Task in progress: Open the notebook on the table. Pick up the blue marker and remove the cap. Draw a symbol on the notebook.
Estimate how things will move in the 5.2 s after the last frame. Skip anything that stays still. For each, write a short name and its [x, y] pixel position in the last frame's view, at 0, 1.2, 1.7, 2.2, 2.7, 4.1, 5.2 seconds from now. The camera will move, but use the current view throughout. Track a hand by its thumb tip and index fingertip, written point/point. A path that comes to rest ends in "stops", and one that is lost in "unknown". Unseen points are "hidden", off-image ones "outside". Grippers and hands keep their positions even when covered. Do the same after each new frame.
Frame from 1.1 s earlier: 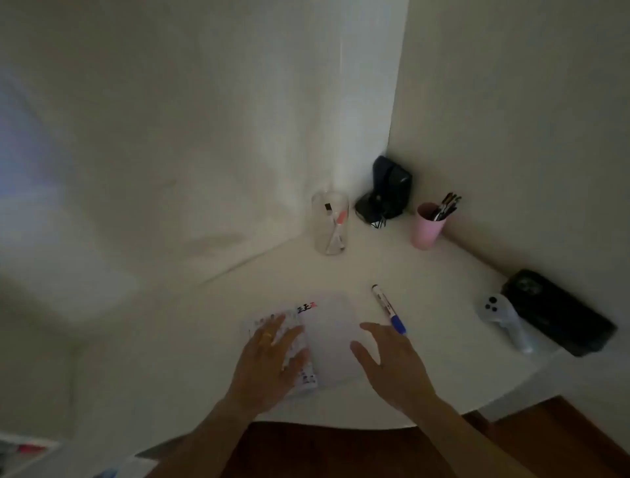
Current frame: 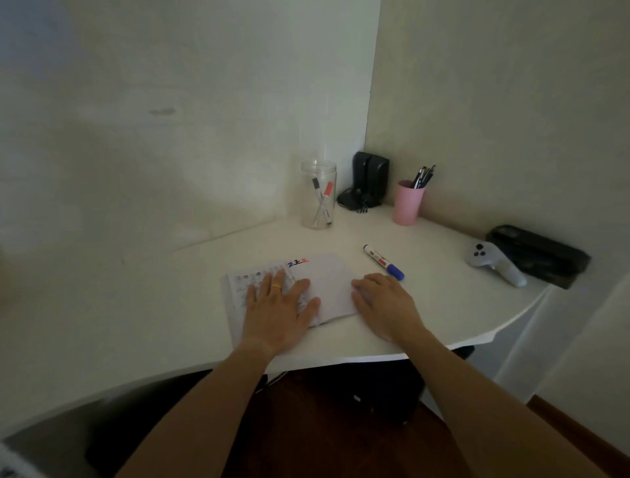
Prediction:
blue marker with white barrel: [383, 262] [319, 234] [319, 233] [322, 227] [351, 217] [336, 243] [339, 242]
blue marker cap: [395, 272] [311, 250] [299, 246] [304, 240] [278, 228] [289, 250] [289, 250]
left hand: [317, 300]/[308, 281] [306, 265]/[295, 247] [303, 245]/[297, 255] [307, 239]/[298, 256] [278, 229]/[274, 244] [291, 250]/[295, 256] [291, 250]/[295, 257]
right hand: [357, 292]/[356, 285] [311, 235]/[308, 236] [309, 232]/[307, 246] [311, 227]/[309, 240] [342, 216]/[337, 221] [321, 251]/[321, 252] [323, 250]/[324, 251]

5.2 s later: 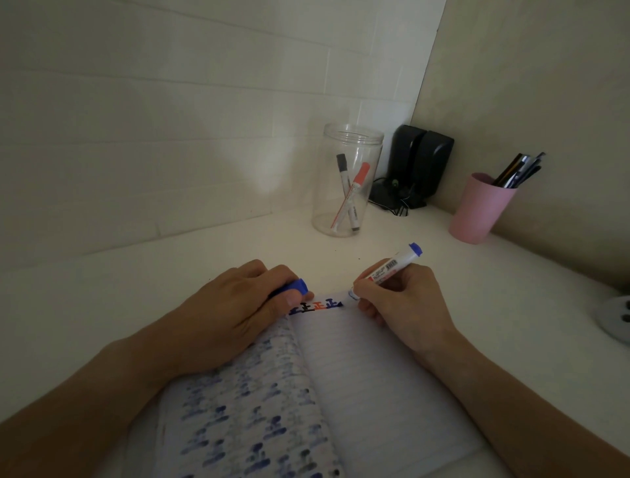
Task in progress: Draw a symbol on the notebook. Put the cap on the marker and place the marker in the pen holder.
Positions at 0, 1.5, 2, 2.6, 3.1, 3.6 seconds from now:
blue marker with white barrel: [385, 272] [343, 286] [345, 296] [392, 288] [420, 103] [347, 154]
blue marker cap: [292, 289] [293, 293] [298, 289] [376, 247] [463, 75] [358, 131]
left hand: [296, 290]/[303, 301] [308, 297]/[302, 289] [312, 302]/[311, 274] [273, 282]/[270, 280] [270, 280]/[268, 290] [269, 280]/[265, 291]
right hand: [355, 285]/[356, 286] [353, 282]/[336, 274] [342, 309]/[345, 296] [387, 271]/[368, 231] [433, 92]/[477, 66] [363, 123]/[368, 109]

